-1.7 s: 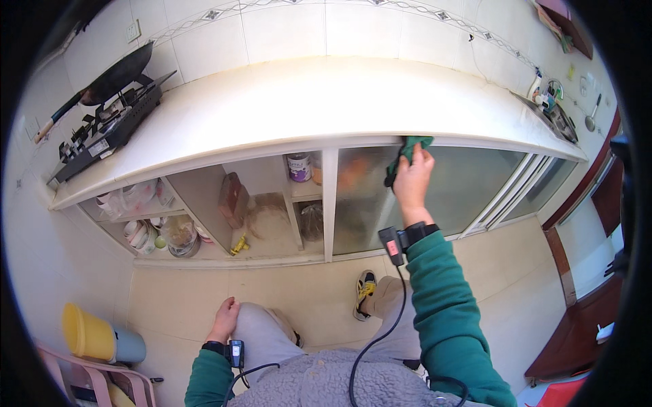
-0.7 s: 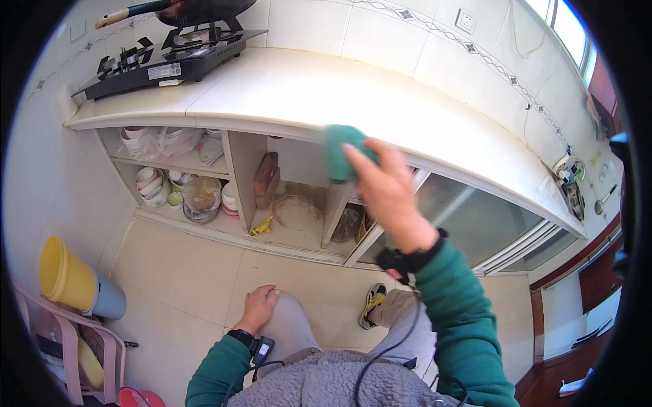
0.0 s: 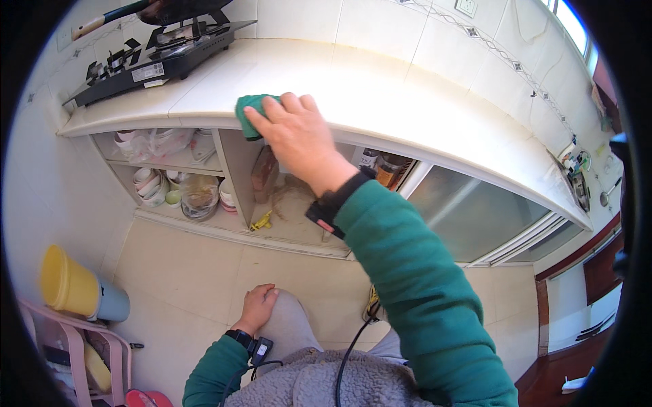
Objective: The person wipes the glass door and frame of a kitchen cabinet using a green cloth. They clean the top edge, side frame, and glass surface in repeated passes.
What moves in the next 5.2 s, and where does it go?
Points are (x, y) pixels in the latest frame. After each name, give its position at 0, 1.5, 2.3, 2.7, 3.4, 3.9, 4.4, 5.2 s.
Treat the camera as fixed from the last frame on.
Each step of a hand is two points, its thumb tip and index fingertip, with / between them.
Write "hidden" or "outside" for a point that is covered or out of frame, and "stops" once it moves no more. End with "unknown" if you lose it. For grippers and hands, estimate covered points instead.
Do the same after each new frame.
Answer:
green cloth with black trim: (253, 113) (323, 122) (477, 159) (323, 128) (390, 162) (480, 187) (405, 165) (449, 177)
right hand: (279, 129)/(256, 109) (346, 143)/(330, 120) (484, 175)/(484, 154) (347, 151)/(329, 130) (412, 180)/(403, 158) (487, 199)/(491, 181) (415, 183)/(418, 164) (448, 185)/(457, 172)

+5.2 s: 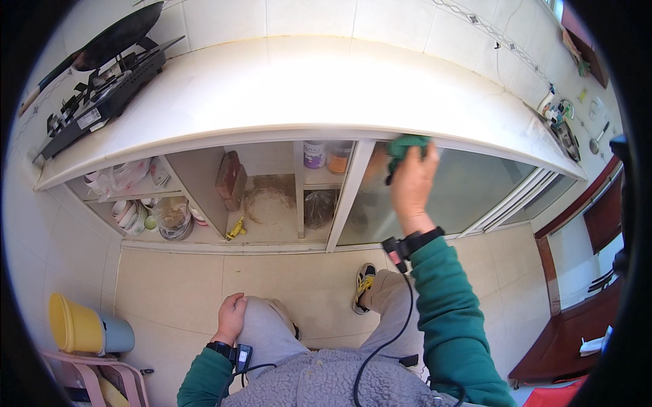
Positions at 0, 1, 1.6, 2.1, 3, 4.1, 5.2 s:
green cloth with black trim: (404, 152) (239, 200) (291, 129) (86, 169) (220, 156) (153, 168) (212, 163)
left hand: (244, 299)/(241, 295) (239, 221)/(249, 200) (258, 150)/(275, 115) (97, 176)/(90, 175) (205, 168)/(200, 142) (163, 185)/(151, 172) (209, 184)/(195, 144)
right hand: (405, 160)/(413, 144) (266, 236)/(258, 192) (401, 109)/(403, 105) (402, 108)/(402, 108) stops

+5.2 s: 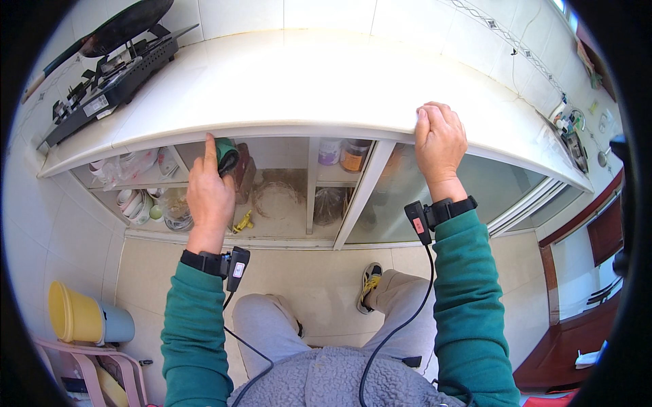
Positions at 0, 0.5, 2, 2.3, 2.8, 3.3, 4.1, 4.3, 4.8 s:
green cloth with black trim: (224, 156) (199, 156) (107, 172) (118, 161) (124, 165) (138, 143) (281, 147) (192, 152) (146, 161)
left hand: (220, 177)/(208, 135) (194, 171)/(176, 140) (110, 176)/(108, 169) (113, 156)/(110, 155) (124, 159)/(126, 157) (147, 150)/(143, 142) (253, 158)/(269, 138) (178, 163)/(184, 141) (148, 164)/(144, 164)

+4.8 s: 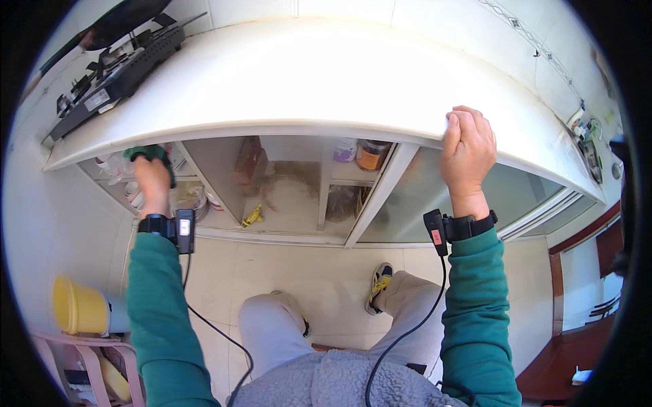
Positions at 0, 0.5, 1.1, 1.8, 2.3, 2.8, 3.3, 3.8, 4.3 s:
green cloth with black trim: (151, 156) (136, 158) (225, 138) (266, 138) (291, 140) (359, 146) (308, 147) (189, 149) (307, 257)
left hand: (153, 159)/(149, 158) (145, 157)/(143, 151) (241, 141)/(223, 133) (285, 149)/(269, 139) (314, 154)/(298, 142) (366, 174)/(366, 156) (286, 159)/(297, 130) (192, 171)/(186, 147) (308, 265)/(309, 239)
right hand: (451, 117)/(452, 118) (449, 114)/(451, 115) (448, 114)/(450, 115) (444, 114)/(448, 116) (444, 115)/(448, 118) (444, 116)/(448, 121) (444, 117)/(449, 121) (440, 119)/(444, 116) (317, 284)/(314, 241)

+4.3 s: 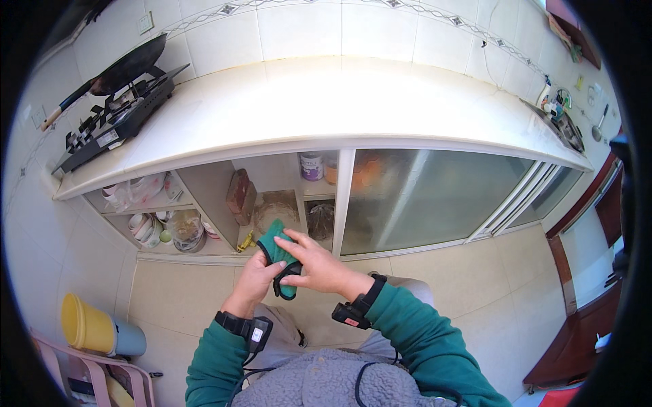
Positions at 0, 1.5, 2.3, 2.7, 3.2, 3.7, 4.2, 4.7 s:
green cloth with black trim: (278, 253) (338, 161) (426, 163) (488, 165) (406, 159) (347, 204) (341, 213) (369, 227)
left hand: (281, 261)/(281, 241) (262, 167)/(267, 149) (245, 107)/(234, 89) (245, 109)/(234, 93) (249, 109)/(237, 92) (253, 107)/(241, 90) (250, 106)/(237, 89) (245, 106)/(232, 91)
right hand: (287, 275)/(280, 237) (355, 166)/(346, 149) (433, 173)/(442, 152) (494, 175)/(501, 156) (412, 171)/(414, 147) (351, 212)/(353, 192) (346, 222)/(349, 206) (374, 235)/(391, 210)

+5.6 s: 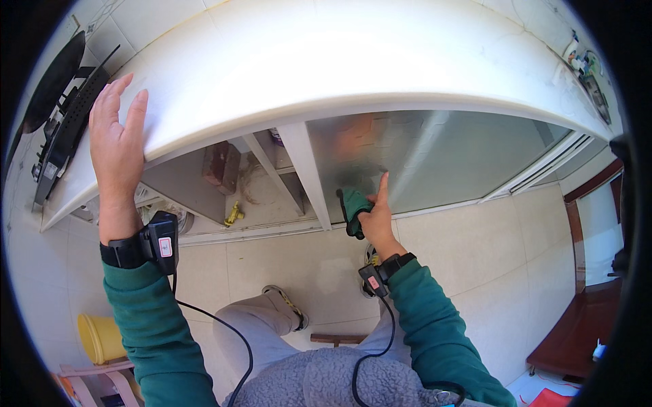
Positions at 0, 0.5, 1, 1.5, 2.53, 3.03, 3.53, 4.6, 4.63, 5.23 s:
green cloth with black trim: (354, 209) (357, 207) (358, 207) (361, 208) (403, 172) (410, 162) (381, 204) (379, 191) (381, 190) (324, 195)
right hand: (367, 211)/(394, 172) (368, 211)/(395, 173) (369, 211)/(394, 173) (372, 211)/(396, 172) (408, 180)/(416, 163) (415, 168)/(423, 152) (392, 206)/(393, 195) (380, 187)/(389, 179) (387, 185)/(396, 178) (329, 198)/(333, 183)

